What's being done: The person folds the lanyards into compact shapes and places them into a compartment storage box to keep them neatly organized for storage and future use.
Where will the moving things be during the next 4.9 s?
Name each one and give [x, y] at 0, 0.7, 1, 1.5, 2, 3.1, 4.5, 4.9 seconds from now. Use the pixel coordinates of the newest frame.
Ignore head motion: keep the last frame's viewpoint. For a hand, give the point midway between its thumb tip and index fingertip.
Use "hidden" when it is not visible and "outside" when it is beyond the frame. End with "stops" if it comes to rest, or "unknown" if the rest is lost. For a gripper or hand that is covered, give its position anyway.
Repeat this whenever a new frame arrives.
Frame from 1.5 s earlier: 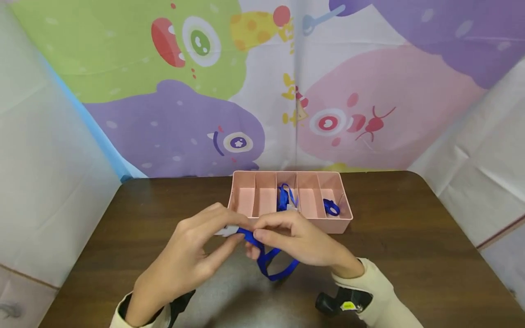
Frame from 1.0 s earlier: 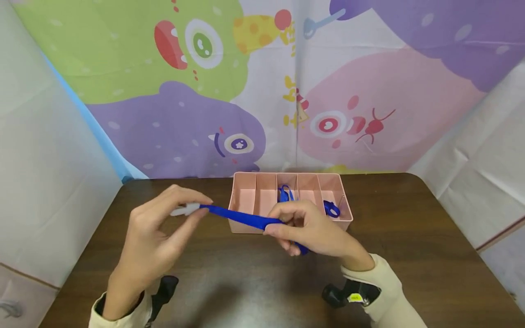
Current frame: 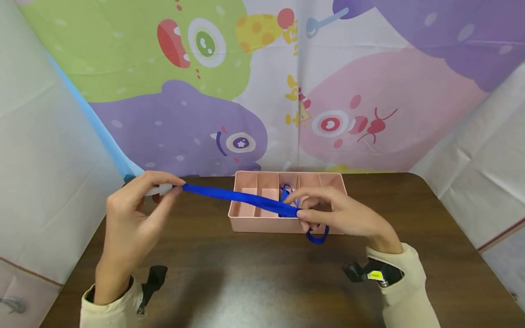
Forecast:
blue lanyard with white clip: [254, 200] [256, 201] [254, 201] [259, 192] [258, 183] [304, 189] [308, 216] [304, 210]
left hand: [182, 186] [180, 184] [177, 183] [173, 179] [169, 175] [215, 213] [225, 266] [233, 245]
right hand: [292, 210] [299, 211] [304, 214] [327, 205] [354, 194] [398, 153] [377, 157] [375, 157]

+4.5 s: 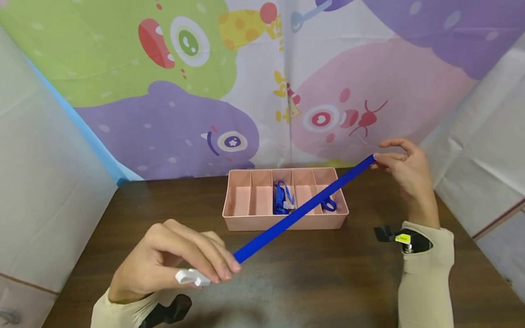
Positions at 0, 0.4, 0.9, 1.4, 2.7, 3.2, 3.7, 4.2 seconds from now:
blue lanyard with white clip: [299, 213] [294, 207] [302, 197] [296, 204] [255, 236] [250, 239] [250, 240] [259, 220]
left hand: [210, 269] [220, 246] [228, 230] [229, 223] [248, 223] stops
right hand: [369, 151] [366, 151] [368, 150] [354, 149] [273, 194] [263, 202] [259, 205] [274, 190]

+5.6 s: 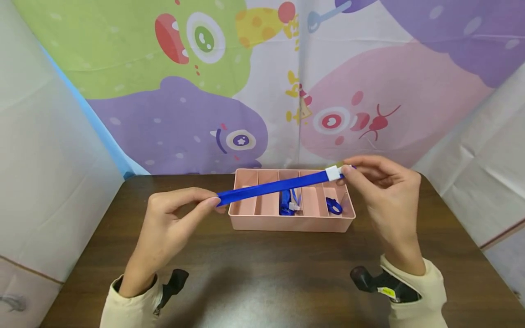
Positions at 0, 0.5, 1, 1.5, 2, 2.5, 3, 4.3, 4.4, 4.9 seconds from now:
blue lanyard with white clip: [281, 186] [280, 189] [286, 206] [283, 207] [288, 215] [278, 219] [266, 224] [257, 228] [263, 221] [265, 212]
left hand: [219, 200] [221, 199] [240, 237] [237, 241] [251, 244] [249, 232] [254, 227] [256, 211] stops
right hand: [339, 165] [340, 164] [333, 165] [329, 167] [317, 173] [300, 186] [279, 201] [267, 207] [273, 202] [285, 194]

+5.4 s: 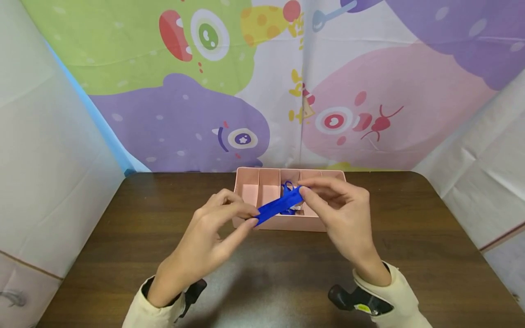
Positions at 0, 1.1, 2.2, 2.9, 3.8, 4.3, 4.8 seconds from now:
blue lanyard with white clip: [277, 206] [272, 208] [271, 221] [262, 218] [256, 217] [270, 203] [268, 206]
left hand: [256, 216] [251, 218] [257, 235] [257, 215] [254, 213] [260, 207] [259, 208]
right hand: [296, 187] [291, 189] [279, 200] [267, 208] [258, 213] [275, 197] [276, 200]

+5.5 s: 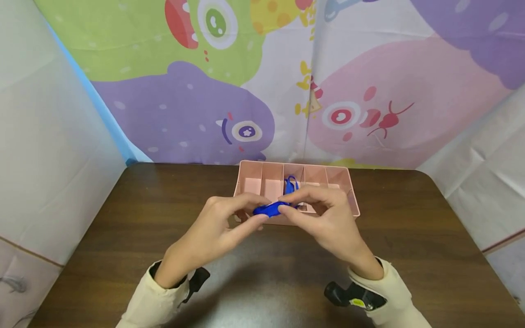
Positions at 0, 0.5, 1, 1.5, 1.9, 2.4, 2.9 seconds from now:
blue lanyard with white clip: [272, 209] [272, 223] [276, 225] [286, 212] [281, 199] [256, 173] [247, 177]
left hand: [266, 211] [269, 221] [271, 220] [259, 218] [264, 222] stops
right hand: [278, 207] [275, 224] [271, 222] [285, 210] [277, 197] [258, 173] [247, 174]

